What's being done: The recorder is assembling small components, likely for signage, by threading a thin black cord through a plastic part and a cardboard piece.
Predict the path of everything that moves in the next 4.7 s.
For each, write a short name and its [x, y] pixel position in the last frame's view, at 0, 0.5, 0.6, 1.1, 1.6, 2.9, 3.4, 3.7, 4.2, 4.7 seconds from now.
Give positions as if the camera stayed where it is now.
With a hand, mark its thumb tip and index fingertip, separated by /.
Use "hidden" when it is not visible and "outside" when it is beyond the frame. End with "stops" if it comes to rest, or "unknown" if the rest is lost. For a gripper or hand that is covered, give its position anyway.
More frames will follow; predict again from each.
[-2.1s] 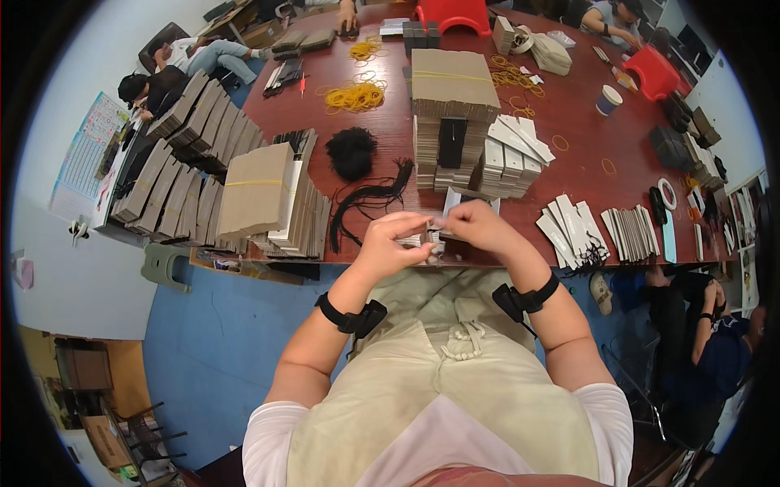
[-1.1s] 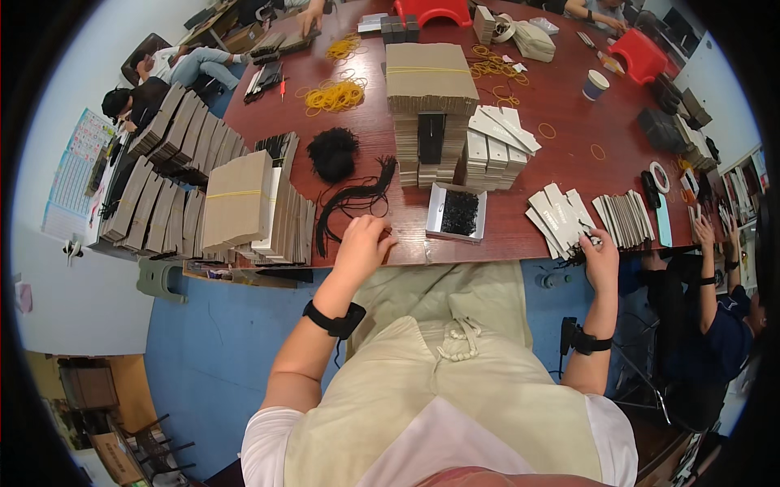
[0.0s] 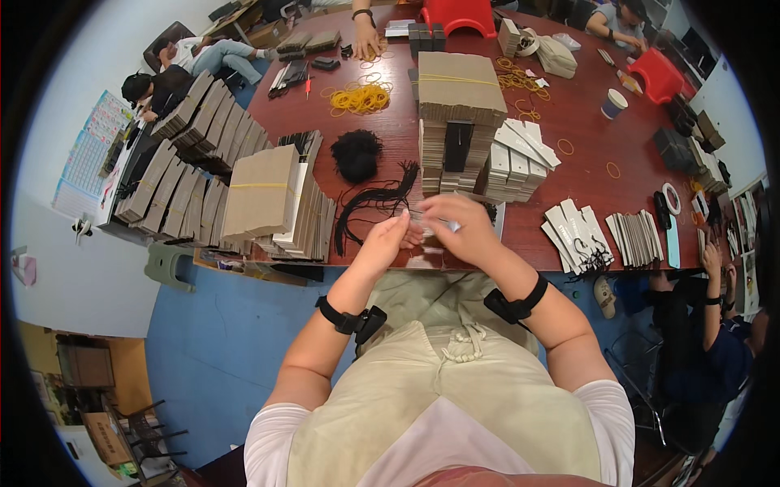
thin black cord: [411, 217] [424, 232] [428, 217] [418, 231] [424, 229] [435, 226] stops
small black plastic fastener: hidden hidden hidden hidden hidden hidden hidden hidden [467, 211] [445, 202]
left hand: [405, 215]/[418, 230] [408, 204]/[422, 218] [423, 214]/[433, 227] [389, 201]/[376, 216] [411, 216]/[413, 191] [421, 200]/[429, 189] [434, 208]/[435, 215] stops
right hand: [427, 221]/[426, 214] [437, 242]/[433, 242] [443, 221]/[438, 218] [449, 220]/[450, 221] [436, 222]/[431, 221] [441, 211]/[438, 206] [463, 213]/[461, 209] [465, 218]/[465, 216] [476, 213]/[470, 209] [466, 197]/[452, 198]

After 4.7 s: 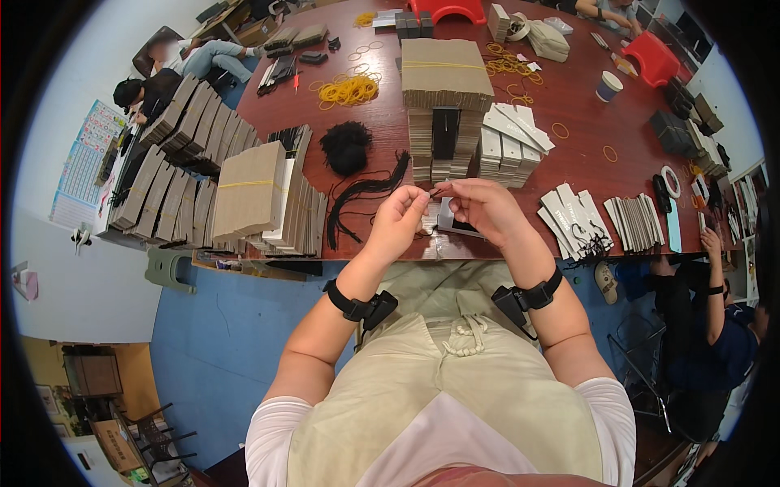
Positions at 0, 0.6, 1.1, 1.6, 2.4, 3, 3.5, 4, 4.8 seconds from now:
thin black cord: [425, 214] [427, 211] [430, 212] [435, 219] [435, 216] [434, 216] [435, 215] [442, 205] [439, 209]
small black plastic fastener: [435, 191] [435, 193] [433, 191] [439, 203] [439, 203] stops
left hand: [425, 197]/[428, 200] [423, 197]/[426, 201] [424, 195]/[428, 199] [437, 208]/[438, 213] [431, 207]/[432, 202] [429, 206]/[426, 202] [427, 214]/[430, 211] [433, 211]/[432, 207] [427, 209]/[431, 207]
right hand: [456, 185]/[442, 187] [451, 190]/[436, 195] [443, 195]/[435, 182] [455, 194]/[452, 189] [441, 205]/[442, 199] [441, 203]/[446, 205] [444, 208]/[451, 206] stops

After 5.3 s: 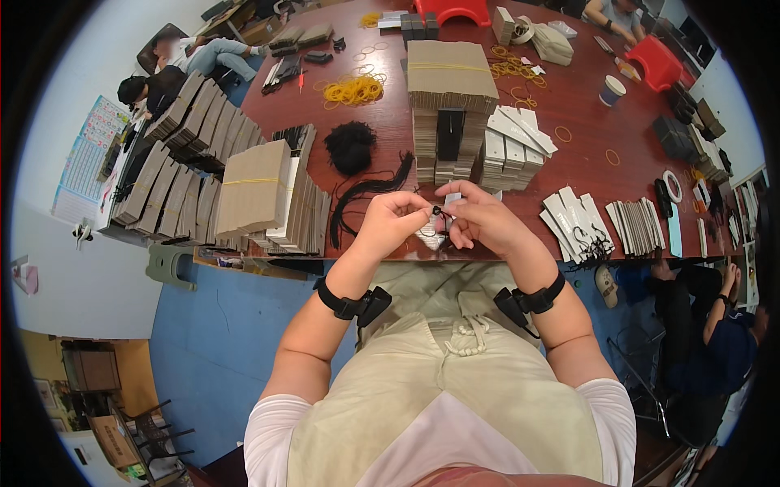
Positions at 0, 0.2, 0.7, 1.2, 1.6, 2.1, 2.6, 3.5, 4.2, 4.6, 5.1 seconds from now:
white cardboard hang tag: [525, 127] [525, 127] [525, 127] [525, 127] [525, 127] [523, 123] [467, 148] [462, 133] [448, 166] [464, 151] [466, 164]
thin black cord: [435, 223] [434, 224] [435, 226] [439, 229] [445, 229] [437, 225] [437, 191] [419, 197] [427, 190] [427, 182] [425, 190]
left hand: [427, 212]/[430, 210] [426, 215]/[429, 212] [425, 218]/[428, 215] [436, 222]/[434, 231] [438, 226]/[437, 218] [437, 207]/[441, 220] [434, 169]/[440, 181] [416, 175]/[424, 189] [421, 191]/[429, 202] [414, 199]/[416, 194] [400, 195]/[403, 188]
right hand: [453, 206]/[442, 195] [452, 212]/[447, 209] [449, 216]/[445, 214] [451, 216]/[449, 213] [461, 225]/[459, 218] [529, 135]/[544, 130] [470, 167]/[478, 159] [463, 137]/[477, 136] [447, 147]/[444, 153] [467, 137]/[462, 145] [474, 159]/[460, 141]

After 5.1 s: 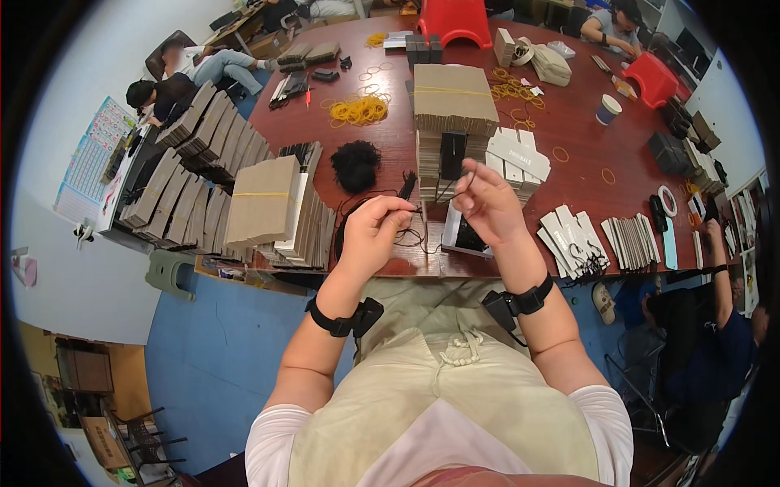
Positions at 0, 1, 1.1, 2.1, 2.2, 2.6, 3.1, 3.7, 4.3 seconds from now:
white cardboard hang tag: [467, 185] [452, 214] [452, 214] [508, 223] [551, 228] [591, 234] stops
thin black cord: [428, 209] [440, 224] [440, 223] [550, 255] [571, 269] [590, 267] hidden hidden hidden
thin black cord: hidden hidden hidden hidden hidden [426, 229] [430, 243] [417, 255] [414, 249]
left hand: [404, 213]/[407, 207] [436, 246]/[433, 220] [435, 245]/[432, 220] [433, 242]/[427, 216] [433, 252]/[426, 237] [426, 233]/[421, 232] [425, 210]/[421, 208] [413, 200]/[408, 192] [403, 207]/[398, 217]
right hand: [475, 180]/[461, 163] [459, 198]/[456, 198] [457, 202]/[455, 204] [539, 235]/[538, 242] [571, 249]/[566, 252] [596, 243]/[609, 233] [444, 197]/[435, 193] [434, 229]/[428, 206] [497, 161]/[491, 157]

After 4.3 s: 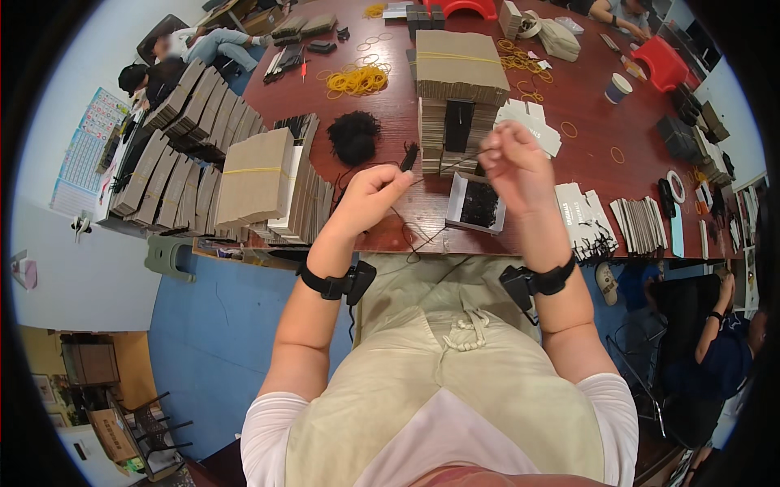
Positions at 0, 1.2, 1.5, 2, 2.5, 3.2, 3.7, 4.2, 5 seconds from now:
thin black cord: [417, 225] [442, 223] [437, 226] stops
left hand: [404, 180]/[399, 191] [449, 228]/[459, 206] [447, 191]/[450, 174] [444, 190]/[447, 190] [436, 188]/[437, 188] [439, 192]/[442, 193] stops
right hand: [506, 132]/[499, 128] [471, 177]/[458, 176] [458, 183]/[448, 182] [462, 183]/[455, 177] [477, 191]/[475, 185] [468, 192]/[467, 196] [476, 187]/[481, 189] [464, 191]/[469, 184] [455, 191]/[449, 187]

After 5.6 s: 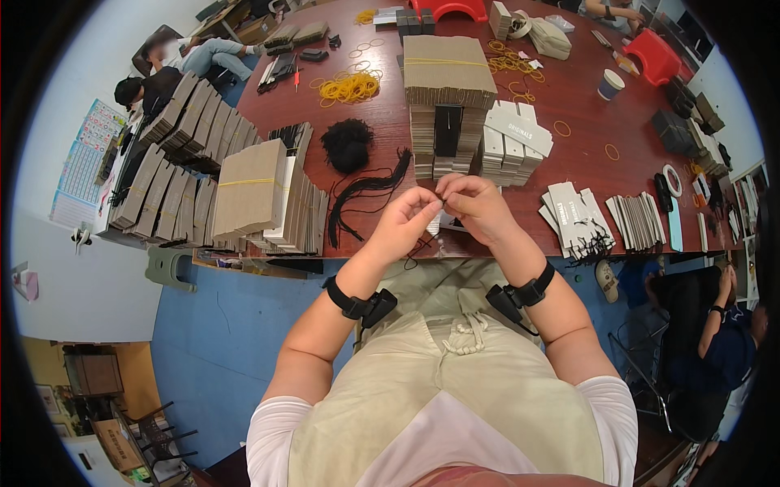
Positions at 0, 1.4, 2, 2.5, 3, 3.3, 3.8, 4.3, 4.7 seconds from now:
left hand: [437, 206]/[438, 207] [431, 201]/[430, 202] [432, 215]/[433, 209] [428, 194]/[433, 197] [431, 198]/[436, 200] [429, 204]/[431, 202] [429, 207]/[430, 207] [433, 212]/[431, 221] [448, 214]/[451, 217]
right hand: [446, 194]/[444, 193] [446, 202]/[449, 205] [449, 200]/[455, 198] [449, 204]/[459, 202] [455, 193]/[459, 187] [452, 204]/[444, 184] [447, 208]/[446, 207] [453, 211]/[451, 208] [462, 211]/[459, 203]

